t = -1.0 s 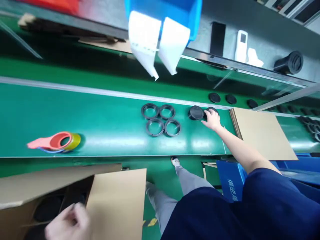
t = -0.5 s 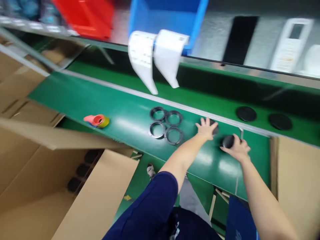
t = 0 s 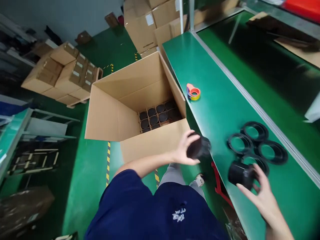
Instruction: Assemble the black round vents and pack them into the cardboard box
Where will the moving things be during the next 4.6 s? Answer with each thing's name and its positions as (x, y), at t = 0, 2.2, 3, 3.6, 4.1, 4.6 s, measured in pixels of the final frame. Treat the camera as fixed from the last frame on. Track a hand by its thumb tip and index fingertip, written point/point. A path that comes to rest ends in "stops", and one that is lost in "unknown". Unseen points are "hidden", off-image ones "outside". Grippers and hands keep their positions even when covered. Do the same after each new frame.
flat cardboard sheet: hidden hidden (302, 213) (105, 125) (146, 115) (163, 113)
left hand: (198, 163)/(199, 136) (227, 168)/(237, 163) (216, 187)/(220, 179) (59, 153)/(60, 150) (114, 118)/(111, 112) (174, 123)/(175, 119)
right hand: (239, 186)/(254, 167) outside outside (152, 131)/(137, 126) (162, 121)/(158, 119) (191, 134)/(189, 133)

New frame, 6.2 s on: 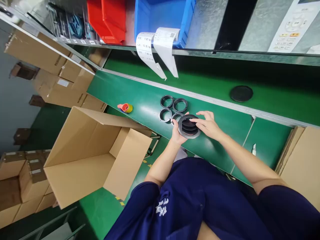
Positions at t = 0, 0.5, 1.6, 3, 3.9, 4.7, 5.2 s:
black round louvered vent cover: (189, 126) (184, 123) (195, 107) (198, 105) stops
black round louvered vent cover: (241, 93) (241, 93) (241, 93) (182, 126) (178, 125) (201, 121) outside
left hand: (175, 115)/(189, 112) (165, 114)/(181, 112) (179, 134)/(180, 128) (169, 121)/(181, 121) (163, 120)/(176, 120) (191, 111)/(199, 110) (203, 124)/(205, 121)
right hand: (197, 122)/(191, 121) (189, 117)/(182, 115) (184, 105)/(189, 94) (184, 119)/(180, 122) (185, 117)/(177, 117) (206, 118)/(206, 115) outside

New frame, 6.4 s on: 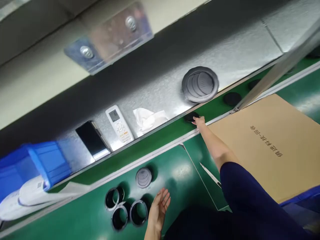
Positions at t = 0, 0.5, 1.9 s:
black round louvered vent cover: (191, 117) (155, 188) outside
left hand: (160, 194)/(160, 187) (143, 187)/(150, 173) outside/(144, 232)
right hand: (192, 117)/(196, 116) (165, 187)/(167, 181) outside/(140, 226)

